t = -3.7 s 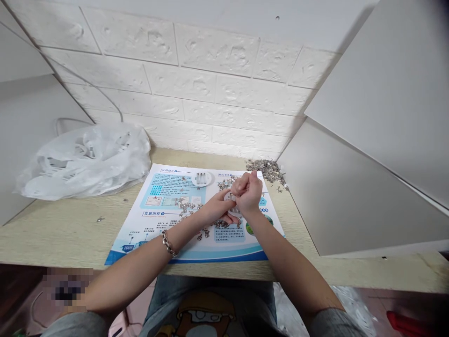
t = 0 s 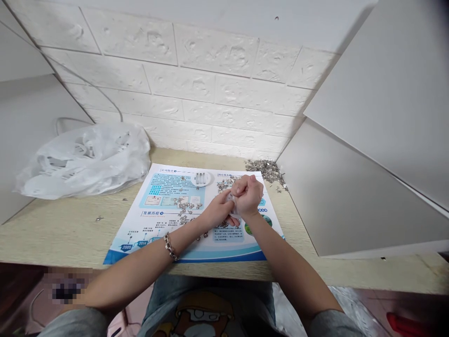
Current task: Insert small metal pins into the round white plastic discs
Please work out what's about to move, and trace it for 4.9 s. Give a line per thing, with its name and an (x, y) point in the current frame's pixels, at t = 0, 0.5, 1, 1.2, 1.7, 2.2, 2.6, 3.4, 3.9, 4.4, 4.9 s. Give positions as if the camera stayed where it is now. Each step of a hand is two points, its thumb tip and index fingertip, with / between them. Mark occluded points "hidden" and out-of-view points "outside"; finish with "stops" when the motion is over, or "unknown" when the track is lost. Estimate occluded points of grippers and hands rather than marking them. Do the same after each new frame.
round white plastic disc: (232, 203) (233, 205) (230, 192) (228, 186) (225, 181) (223, 177) (223, 179) (216, 174) (217, 174) (217, 173) (217, 183)
left hand: (235, 205)/(240, 194) (235, 205)/(240, 191) (229, 191)/(226, 176) (228, 185)/(224, 175) (225, 187)/(229, 178) (225, 184)/(227, 172) (224, 186)/(230, 176) (220, 177)/(220, 173) (221, 178)/(220, 173) (220, 179)/(221, 173) (216, 180)/(217, 180)
right hand: (252, 175)/(242, 194) (249, 173)/(241, 192) (244, 170)/(246, 168) (235, 178)/(233, 172) (239, 174)/(238, 170) (224, 185)/(223, 188) (225, 185)/(228, 189) (223, 185)/(225, 164) (223, 185)/(225, 164) (222, 185)/(222, 169) (222, 185)/(219, 179)

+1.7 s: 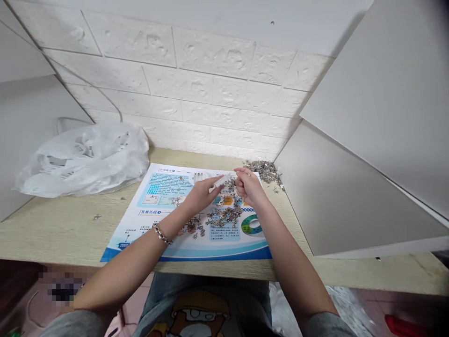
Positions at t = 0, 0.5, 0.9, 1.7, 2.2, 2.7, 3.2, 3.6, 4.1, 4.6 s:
round white plastic disc: (222, 181) (219, 177) (220, 179) (213, 174) (214, 174) (214, 174) (214, 183) (212, 189) (212, 189) (212, 182)
left hand: (221, 187)/(226, 178) (221, 184)/(223, 172) (221, 186)/(226, 176) (216, 177)/(217, 173) (218, 178)/(217, 173) (217, 179)/(217, 173) (213, 180)/(214, 180) (215, 187)/(217, 188) (216, 189)/(215, 189) (208, 178)/(208, 177)
right hand: (236, 175)/(235, 170) (220, 185)/(220, 188) (222, 185)/(224, 189) (219, 185)/(222, 164) (219, 185)/(222, 164) (219, 185)/(219, 169) (218, 185)/(215, 179) (218, 187)/(218, 193) (217, 186)/(218, 193) (220, 180)/(220, 190)

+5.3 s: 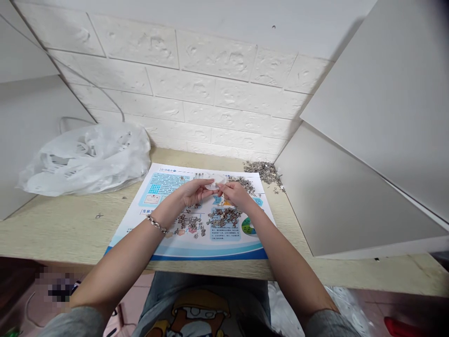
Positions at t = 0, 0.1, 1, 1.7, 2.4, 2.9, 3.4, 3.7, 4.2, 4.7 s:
round white plastic disc: (214, 183) (214, 183) (215, 177) (214, 177) (188, 161) (184, 165) (180, 168) (178, 170) (219, 183) (218, 181)
left hand: (214, 182)/(215, 183) (213, 182)/(216, 183) (216, 179)/(216, 176) (217, 178)/(216, 174) (191, 166)/(189, 165) (172, 177)/(176, 167) (185, 177)/(176, 162) (183, 179)/(174, 153) (223, 197)/(219, 160) (219, 193)/(214, 165)
right hand: (218, 184)/(220, 196) (218, 184)/(220, 197) (223, 180)/(222, 193) (221, 186)/(220, 195) (224, 179)/(222, 180) (227, 182)/(225, 182) (229, 181)/(228, 181) (228, 182)/(225, 181) (226, 178)/(234, 187) (226, 178)/(232, 188)

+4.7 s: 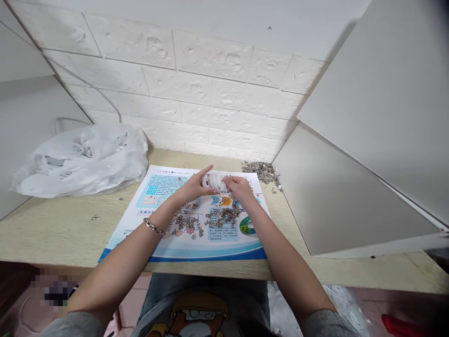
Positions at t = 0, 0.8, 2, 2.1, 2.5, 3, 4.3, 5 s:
round white plastic disc: (216, 182) (190, 166) (214, 191) stops
left hand: (216, 193)/(212, 166) (188, 164)/(192, 164) (219, 192)/(221, 184) (219, 190)/(221, 185) (218, 191)/(221, 184) (217, 193)/(220, 185) (220, 191)/(220, 182) (218, 183)/(219, 181)
right hand: (224, 178)/(230, 188) (220, 191)/(222, 195) (221, 183)/(217, 186) (221, 183)/(217, 187) (219, 184)/(216, 189) (219, 185)/(219, 190) (222, 183)/(220, 185) (221, 183)/(223, 184)

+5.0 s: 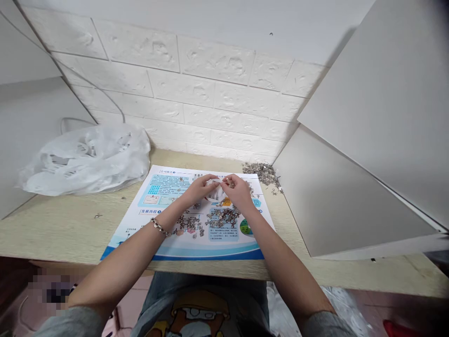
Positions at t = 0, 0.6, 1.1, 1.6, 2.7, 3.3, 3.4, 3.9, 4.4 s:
round white plastic disc: (215, 190) (217, 192) (221, 193) (221, 195) (220, 184) (217, 182) (217, 182) (205, 173) (210, 188)
left hand: (219, 183)/(220, 182) (215, 187)/(218, 186) (223, 192)/(223, 186) (225, 197)/(227, 188) (223, 187)/(221, 171) (218, 186)/(223, 176) (218, 186)/(222, 175) (211, 177)/(211, 173) (213, 184)/(215, 182)
right hand: (223, 183)/(224, 184) (224, 188)/(224, 188) (243, 172)/(232, 184) (226, 177)/(225, 187) (225, 181)/(226, 177) (221, 185)/(220, 188) (221, 184)/(223, 189) (225, 176)/(221, 186) (219, 184)/(223, 192)

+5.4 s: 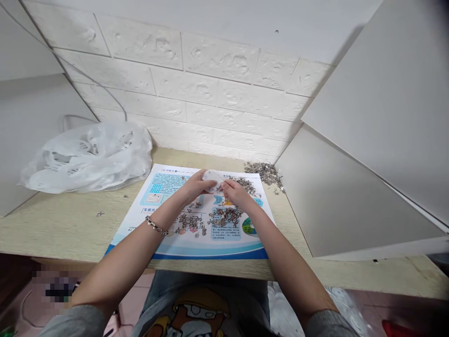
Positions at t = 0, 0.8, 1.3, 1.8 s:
round white plastic disc: (213, 181) (215, 175) (220, 181) (218, 167)
thin metal pick tool: hidden hidden (237, 178) (234, 167)
left hand: (218, 183)/(215, 178) (220, 180)/(219, 176) (204, 180)/(216, 163) (202, 180)/(196, 168)
right hand: (221, 183)/(223, 191) (223, 179)/(224, 185) (228, 177)/(236, 184) (226, 168)/(228, 173)

